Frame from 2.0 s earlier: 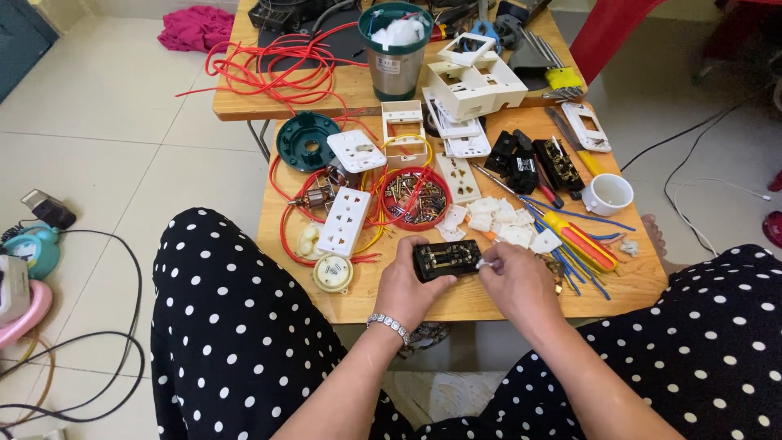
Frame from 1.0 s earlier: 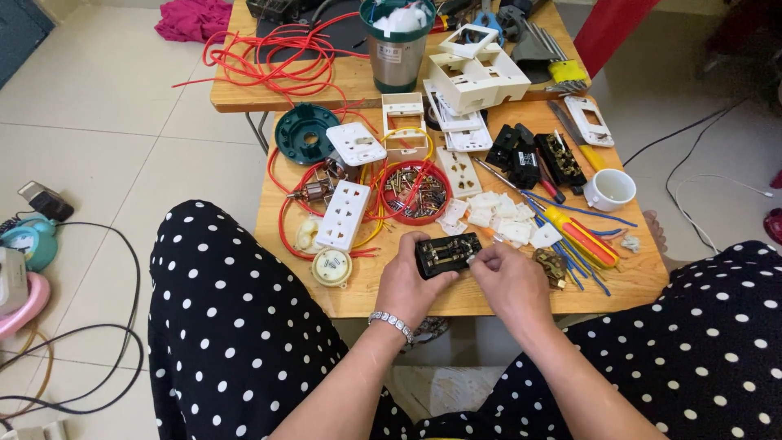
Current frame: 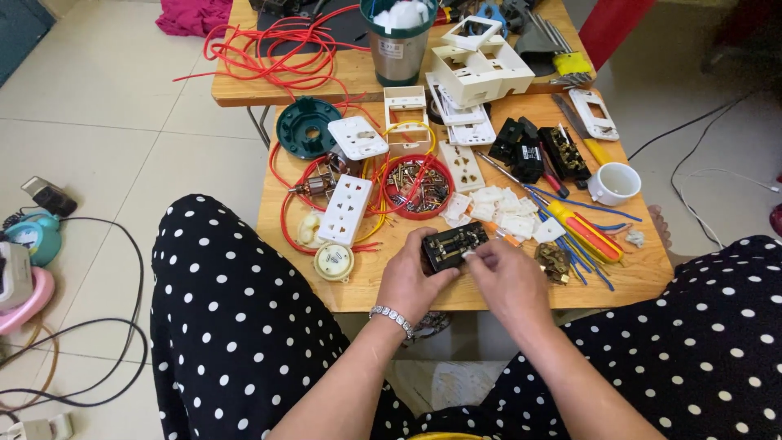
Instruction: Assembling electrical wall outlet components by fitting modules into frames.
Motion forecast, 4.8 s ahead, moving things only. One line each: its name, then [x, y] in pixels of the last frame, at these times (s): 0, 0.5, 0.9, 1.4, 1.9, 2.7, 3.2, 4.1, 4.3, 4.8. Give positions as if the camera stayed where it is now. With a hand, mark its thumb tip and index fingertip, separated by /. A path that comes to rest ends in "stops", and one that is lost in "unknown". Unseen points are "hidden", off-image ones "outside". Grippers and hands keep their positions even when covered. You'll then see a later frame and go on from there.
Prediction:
small white cotton wad: [468, 254] [446, 259] [450, 253] [447, 253] [448, 253] [448, 253] [456, 239] [450, 239] [451, 236] [444, 245]
right hand: [471, 262]/[477, 260] [448, 267]/[451, 264] [455, 260]/[458, 254] [455, 261]/[455, 254] [456, 260]/[457, 255] [456, 260]/[457, 256] [461, 245]/[463, 241] [456, 244]/[455, 238] [457, 239]/[455, 235] [454, 250]/[452, 247]

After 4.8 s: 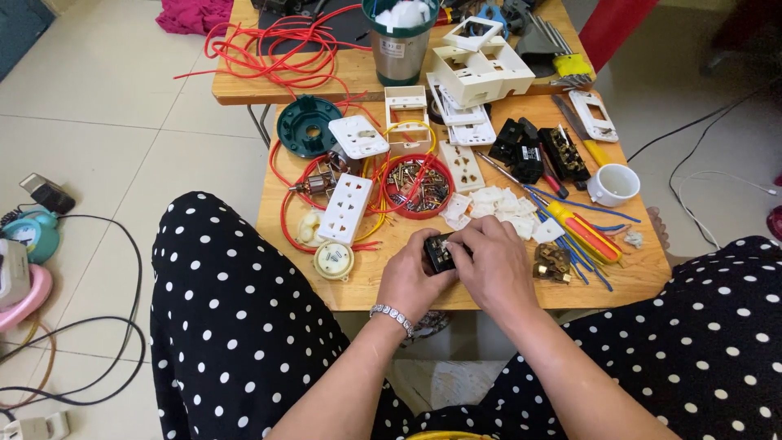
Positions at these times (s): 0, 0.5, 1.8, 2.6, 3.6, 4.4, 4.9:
small white cotton wad: [445, 243] [447, 247] [446, 245] [449, 246] [462, 234] [444, 242] [436, 226]
right hand: [454, 249]/[452, 245] [453, 252]/[457, 251] [455, 251]/[455, 247] [456, 252]/[456, 248] [467, 241]/[470, 237] [453, 248]/[454, 244] [448, 229]/[444, 223]

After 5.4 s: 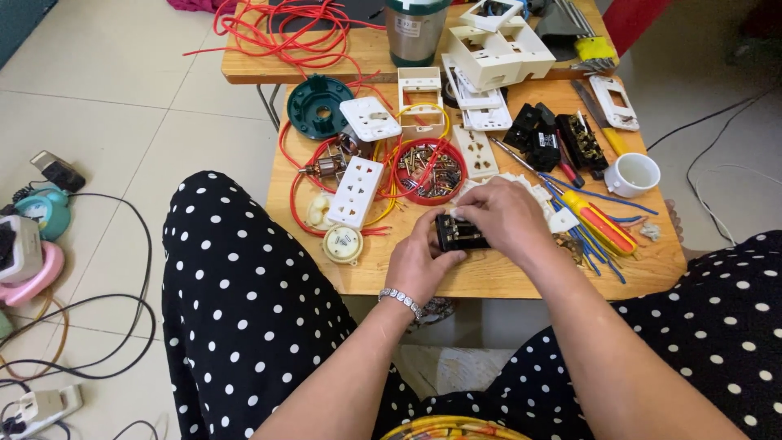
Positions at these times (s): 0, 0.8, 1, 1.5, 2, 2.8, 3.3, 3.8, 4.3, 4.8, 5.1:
small white cotton wad: [452, 211] [490, 207] [474, 209] [500, 208] [493, 204] [504, 220] [493, 224] [480, 232] [455, 242] stops
right hand: [464, 215]/[462, 209] [494, 216]/[492, 211] [480, 214]/[478, 207] [505, 211]/[505, 205] [501, 212]/[498, 207] [509, 225]/[511, 221] [500, 233]/[499, 229] [486, 238]/[484, 237] [459, 249]/[460, 244] [468, 246]/[468, 245] [468, 249]/[468, 248]

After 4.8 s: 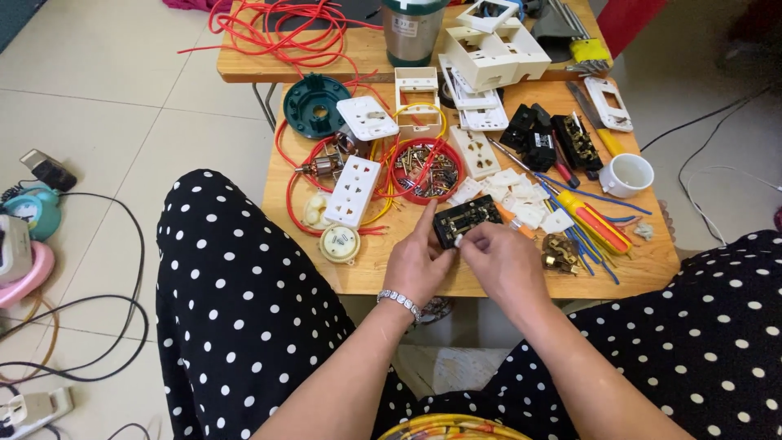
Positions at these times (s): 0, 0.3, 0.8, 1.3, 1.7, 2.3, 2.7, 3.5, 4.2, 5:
black socket module with brass contacts: [467, 220] [468, 219] [470, 224] [471, 232] [453, 207] [453, 212] [451, 209] [455, 208] [466, 225] [461, 222]
small white cotton wad: [458, 242] [458, 242] [465, 250] [489, 243] [491, 234] [495, 229] [495, 225] [502, 219] [478, 210] [463, 226]
left hand: [450, 255]/[432, 200] [451, 257]/[434, 201] [465, 266]/[449, 216] [452, 244]/[448, 228] [456, 225]/[451, 223] [466, 233]/[460, 227] [462, 231]/[458, 223] [466, 231]/[461, 220] [459, 204]/[459, 205] [455, 201]/[458, 210]
right hand: [466, 245]/[465, 244] [466, 248]/[465, 247] [472, 256]/[472, 253] [497, 247]/[493, 236] [498, 235]/[500, 228] [501, 237]/[503, 231] [500, 234]/[502, 230] [510, 229]/[511, 225] [484, 218]/[484, 209] [473, 235]/[469, 229]

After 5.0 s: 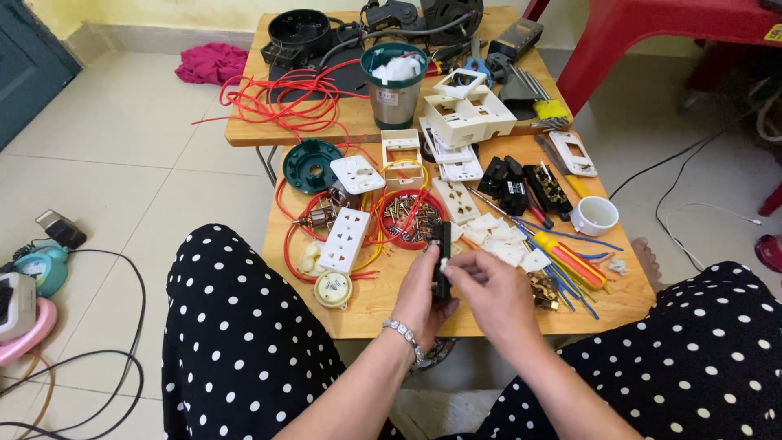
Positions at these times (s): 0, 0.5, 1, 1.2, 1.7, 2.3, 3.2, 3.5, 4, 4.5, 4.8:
black socket module with brass contacts: [442, 260] [436, 257] [450, 268] [445, 265] [445, 265] [444, 276] [430, 259] [432, 258] [433, 259] [425, 258] [440, 262]
small white cotton wad: [444, 264] [435, 270] [447, 226] [441, 228] [439, 234] [439, 248] [437, 289] [425, 286] [434, 267] [425, 277] [447, 251]
left hand: [435, 242]/[440, 249] [428, 243]/[436, 261] [424, 240]/[452, 258] [423, 238]/[445, 252] [424, 237]/[444, 251] [425, 247]/[445, 265] [402, 230]/[437, 242] [406, 237]/[436, 247] [408, 237]/[432, 247] [398, 236]/[429, 244] [414, 235]/[438, 248]
right hand: [453, 272]/[449, 266] [441, 281]/[439, 274] [450, 234]/[451, 229] [443, 241]/[445, 232] [445, 240]/[445, 237] [445, 254]/[446, 252] [446, 293]/[444, 288] [432, 293]/[432, 288] [439, 270]/[441, 265] [432, 279]/[431, 279] [450, 254]/[457, 254]

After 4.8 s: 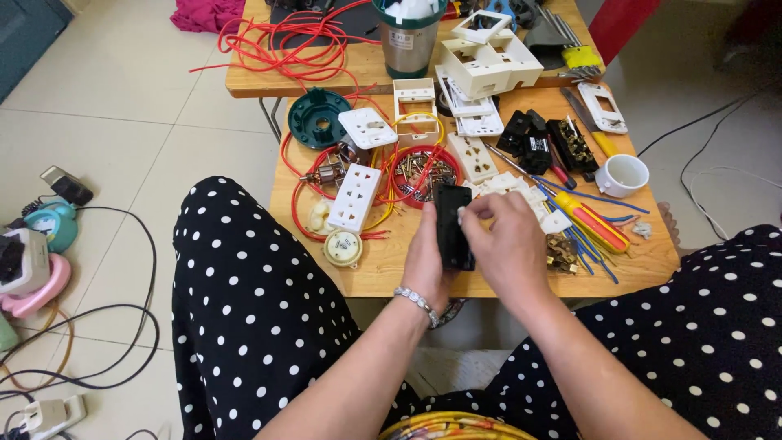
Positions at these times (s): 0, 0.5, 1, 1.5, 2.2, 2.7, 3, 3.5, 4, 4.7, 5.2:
small white cotton wad: [462, 214] [459, 214] [464, 207] [466, 199] [473, 199] [469, 199] [468, 219] [464, 209] [459, 220] [467, 204] [474, 193]
left hand: [427, 197]/[451, 211] [430, 194]/[453, 209] [437, 195]/[458, 212] [438, 195]/[456, 211] [444, 206]/[450, 204] [443, 205]/[447, 189] [444, 209]/[448, 192] [438, 201]/[442, 187] [438, 203]/[441, 187] [445, 206]/[447, 189] [435, 204]/[461, 217]
right hand: [465, 217]/[472, 218] [464, 215]/[468, 216] [467, 207]/[471, 206] [470, 212]/[469, 203] [476, 204]/[482, 211] [473, 205]/[475, 210] [471, 216]/[472, 212] [465, 220]/[463, 202] [465, 226]/[464, 222] [471, 211]/[473, 209] [480, 197]/[485, 194]

